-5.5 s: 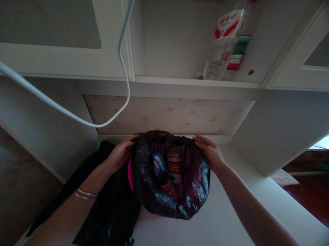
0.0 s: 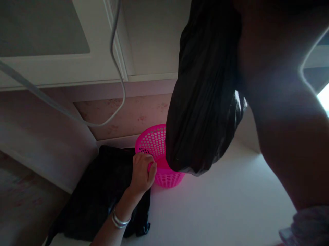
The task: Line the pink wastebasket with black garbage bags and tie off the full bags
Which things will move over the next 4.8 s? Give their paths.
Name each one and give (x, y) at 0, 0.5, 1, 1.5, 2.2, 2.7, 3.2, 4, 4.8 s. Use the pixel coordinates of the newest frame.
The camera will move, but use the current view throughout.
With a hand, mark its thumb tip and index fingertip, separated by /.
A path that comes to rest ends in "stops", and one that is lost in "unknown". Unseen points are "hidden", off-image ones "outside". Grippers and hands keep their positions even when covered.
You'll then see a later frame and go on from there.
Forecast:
pink plastic wastebasket: (162, 157) (159, 141) (165, 132) stops
filled black garbage bag: (206, 103) (196, 141) (182, 200) (180, 189) (186, 180) (188, 183) (189, 177) (184, 179) (185, 182)
left hand: (153, 162)/(155, 163) (157, 142)/(155, 137) (173, 191)/(166, 162) (127, 149)/(122, 148) (114, 140)/(107, 141) (132, 160)/(129, 150) (108, 135)/(113, 135) (122, 150)/(117, 145) (120, 151)/(117, 147)

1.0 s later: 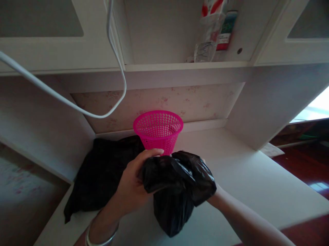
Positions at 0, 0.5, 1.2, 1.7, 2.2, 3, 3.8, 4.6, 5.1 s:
filled black garbage bag: (176, 191) (175, 182) (181, 174) (183, 176) (185, 171) (180, 172) (181, 176) (185, 195) (183, 203)
left hand: (167, 183)/(161, 154) (124, 142)/(119, 141) (111, 133)/(104, 134) (128, 153)/(126, 143) (104, 127)/(109, 128) (119, 143)/(114, 138) (116, 144)/(113, 140) (145, 163)/(147, 163) (168, 183)/(169, 192)

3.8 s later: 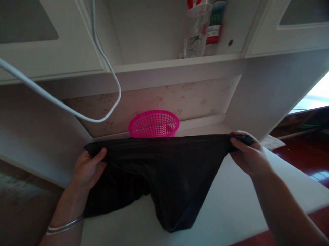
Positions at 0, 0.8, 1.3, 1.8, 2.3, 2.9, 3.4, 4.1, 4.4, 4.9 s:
filled black garbage bag: (176, 178) (180, 197) (180, 205) (181, 208) (179, 208) (181, 207) (179, 205) (176, 207) (178, 210) (180, 210)
left hand: (108, 148)/(106, 144) (139, 167)/(141, 166) (164, 185)/(166, 194) (180, 188)/(183, 184) (182, 193)/(182, 181) (183, 197)/(186, 194) (169, 187)/(172, 181) (165, 186)/(172, 175) (163, 195)/(181, 180) (159, 191)/(181, 183)
right hand: (229, 138)/(235, 133) (205, 169)/(200, 169) (184, 212)/(177, 214) (192, 196)/(183, 195) (182, 185)/(179, 173) (186, 175)/(182, 172) (184, 162)/(183, 167) (176, 187)/(170, 181) (179, 182)/(171, 174) (176, 179)/(165, 167)

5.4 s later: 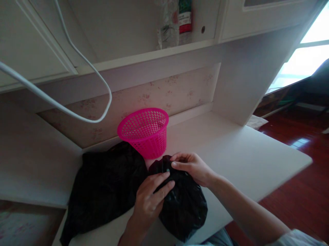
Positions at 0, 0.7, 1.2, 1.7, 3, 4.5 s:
filled black garbage bag: (180, 201) (176, 195) (175, 192) (175, 198) (209, 143) (209, 146)
empty black garbage bag: (103, 189) (103, 189) (103, 189) (103, 189) (103, 189) (122, 212)
left hand: (162, 188)/(173, 183) (162, 204)/(165, 204) (165, 159)/(169, 160) (172, 157)/(175, 163) (152, 200)/(154, 195) (87, 225)/(67, 238)
right hand: (171, 164)/(169, 163) (170, 141)/(171, 140) (174, 155)/(170, 149) (161, 175)/(162, 171) (205, 134)/(207, 128) (151, 175)/(148, 168)

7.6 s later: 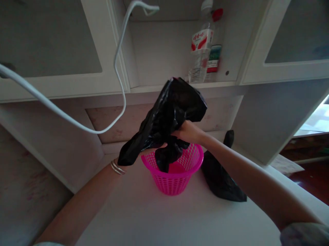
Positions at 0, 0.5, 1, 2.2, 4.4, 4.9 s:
empty black garbage bag: (166, 122) (150, 141) (148, 158) (174, 158) (169, 169) (169, 167)
right hand: (172, 133)/(168, 131) (184, 149)/(183, 147) (186, 143)/(179, 146) (208, 158)/(206, 141) (188, 140)/(187, 139) (188, 140)/(185, 141)

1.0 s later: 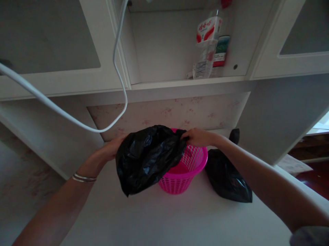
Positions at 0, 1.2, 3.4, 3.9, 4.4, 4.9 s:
empty black garbage bag: (149, 157) (176, 158) (171, 169) (172, 166) (171, 170) (170, 163)
left hand: (136, 134)/(139, 135) (146, 173)/(149, 143) (147, 134)/(152, 137) (149, 135)/(152, 134) (147, 144)/(148, 145) (180, 216)/(180, 167)
right hand: (188, 143)/(181, 145) (213, 158)/(210, 140) (191, 139)/(190, 138) (190, 139)/(187, 140) (194, 146)/(193, 150) (184, 212)/(168, 162)

